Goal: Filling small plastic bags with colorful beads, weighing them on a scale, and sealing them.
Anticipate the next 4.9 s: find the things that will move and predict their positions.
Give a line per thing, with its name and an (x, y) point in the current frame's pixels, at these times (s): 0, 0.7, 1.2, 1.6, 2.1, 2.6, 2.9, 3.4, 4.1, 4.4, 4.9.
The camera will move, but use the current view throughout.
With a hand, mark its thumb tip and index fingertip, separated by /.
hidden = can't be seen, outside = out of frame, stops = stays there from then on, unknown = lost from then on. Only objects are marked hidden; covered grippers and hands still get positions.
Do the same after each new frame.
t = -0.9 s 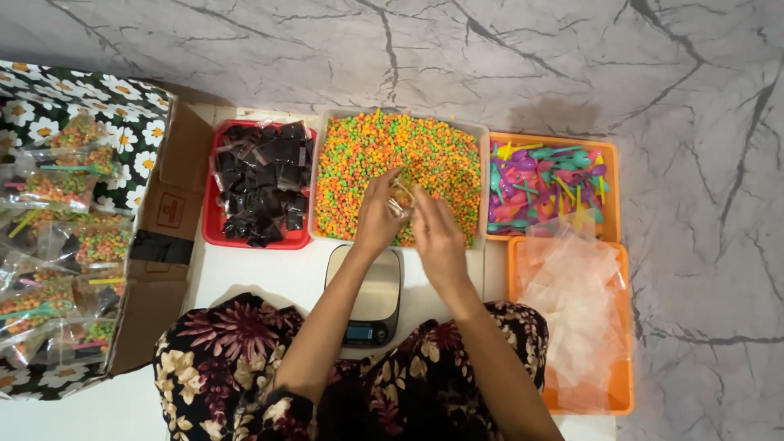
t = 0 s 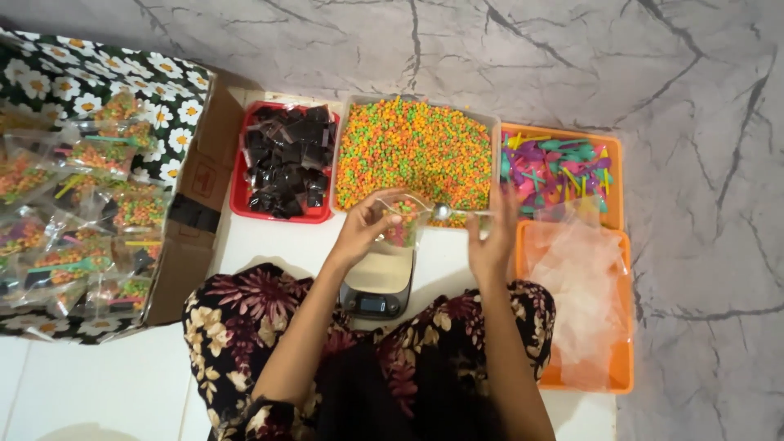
small clear bag of colorful beads with pink spoon: (402, 222) (393, 260) (384, 259) (384, 259) (384, 259) (397, 272) (412, 243) (409, 211) (417, 200) (419, 198) (424, 196)
metal spoon: (466, 213) (468, 212) (468, 212) (468, 212) (468, 212) (468, 212) (468, 212) (465, 213) (461, 185) (462, 184) (478, 198)
left hand: (407, 219)/(404, 185) (320, 261)/(321, 240) (321, 287)/(318, 283) (326, 287)/(318, 299) (323, 293)/(320, 288) (408, 300)/(385, 235) (421, 270)/(399, 223) (410, 235)/(397, 199) (412, 225)/(398, 189) (414, 224)/(400, 188) (418, 221)/(403, 186)
right hand: (469, 213)/(494, 183) (429, 258)/(427, 252) (418, 271)/(422, 257) (432, 263)/(444, 253) (422, 260)/(432, 253) (413, 268)/(414, 265) (433, 254)/(433, 251) (487, 211)/(493, 204) (508, 193)/(494, 188) (501, 194)/(489, 187) (524, 197)/(520, 188)

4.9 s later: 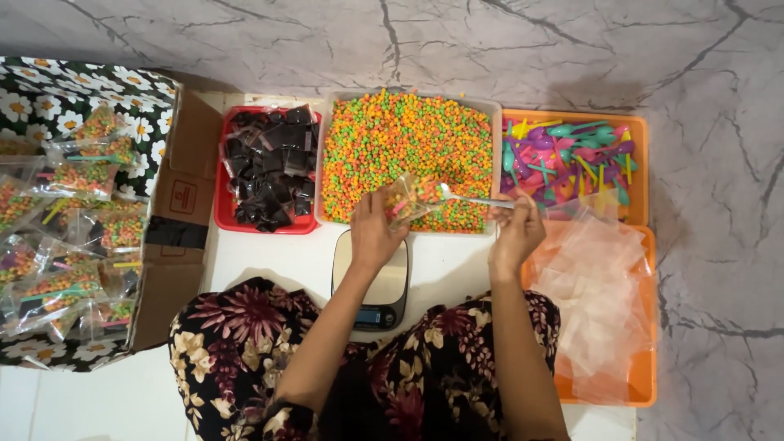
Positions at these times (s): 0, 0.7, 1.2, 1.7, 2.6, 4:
small clear bag of colorful beads with pink spoon: (413, 200) (382, 241) (372, 278) (373, 280) (373, 280) (288, 238)
left hand: (405, 230)/(387, 192) (388, 267)/(364, 222) (298, 301)/(274, 278) (306, 305)/(304, 305) (297, 303)/(296, 292) (249, 206)/(236, 194)
right hand: (521, 201)/(517, 190) (394, 256)/(396, 238) (409, 280)/(410, 267) (431, 280)/(433, 266) (408, 280)/(415, 271) (300, 243)/(298, 239)

